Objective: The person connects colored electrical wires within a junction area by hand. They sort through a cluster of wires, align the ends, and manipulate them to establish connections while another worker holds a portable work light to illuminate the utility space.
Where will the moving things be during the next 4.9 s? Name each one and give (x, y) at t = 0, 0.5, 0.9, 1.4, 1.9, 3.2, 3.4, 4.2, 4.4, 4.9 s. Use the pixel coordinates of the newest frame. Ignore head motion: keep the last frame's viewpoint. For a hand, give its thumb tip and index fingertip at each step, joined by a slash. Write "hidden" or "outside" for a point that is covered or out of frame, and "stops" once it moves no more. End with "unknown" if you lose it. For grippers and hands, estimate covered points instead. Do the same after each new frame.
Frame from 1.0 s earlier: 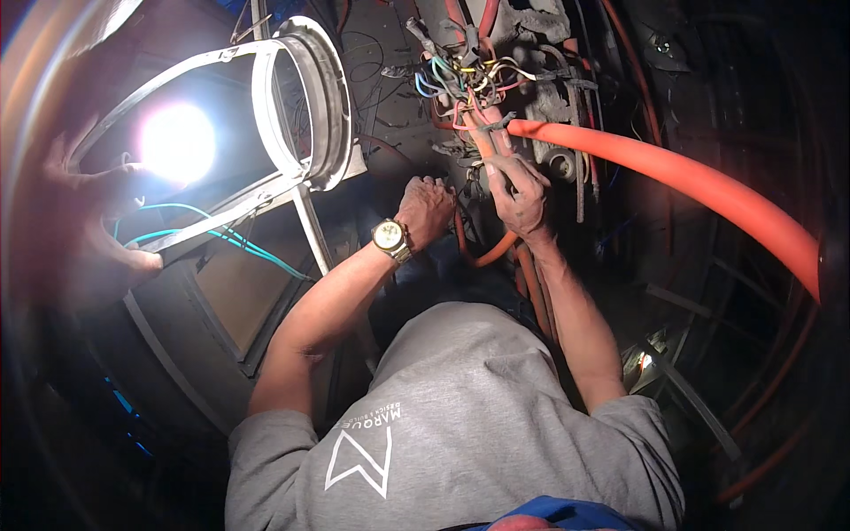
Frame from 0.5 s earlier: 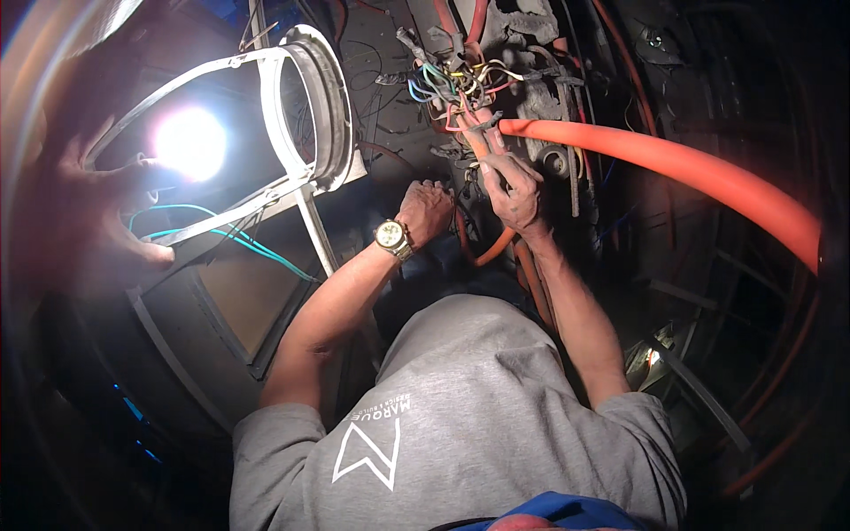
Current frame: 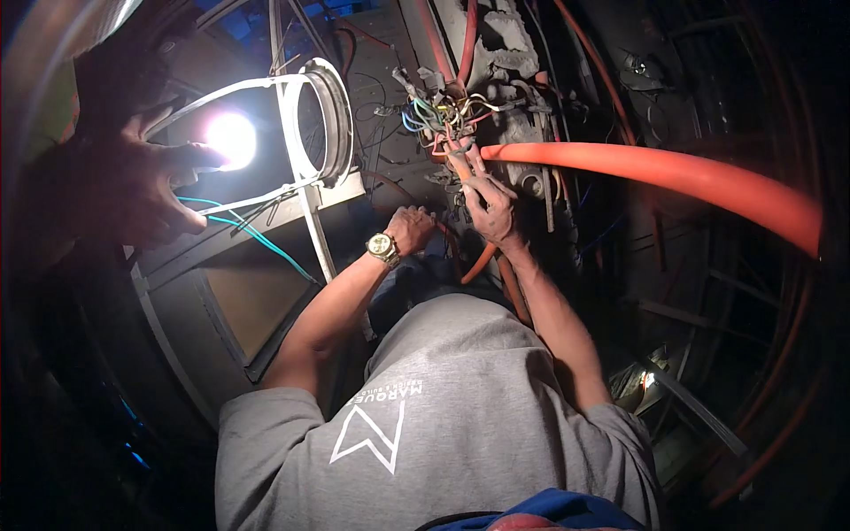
left hand: (427, 224)/(425, 217) (417, 212)/(413, 210) (410, 217)/(409, 209) (418, 240)/(424, 227) (366, 219)/(363, 206) (358, 238)/(352, 225) stops
right hand: (468, 184)/(468, 179) (465, 186)/(465, 184) (464, 183)/(462, 178) (465, 180)/(462, 174) (469, 178)/(458, 151) (474, 183)/(465, 152) (474, 182)/(462, 153) (467, 179)/(464, 174) stops

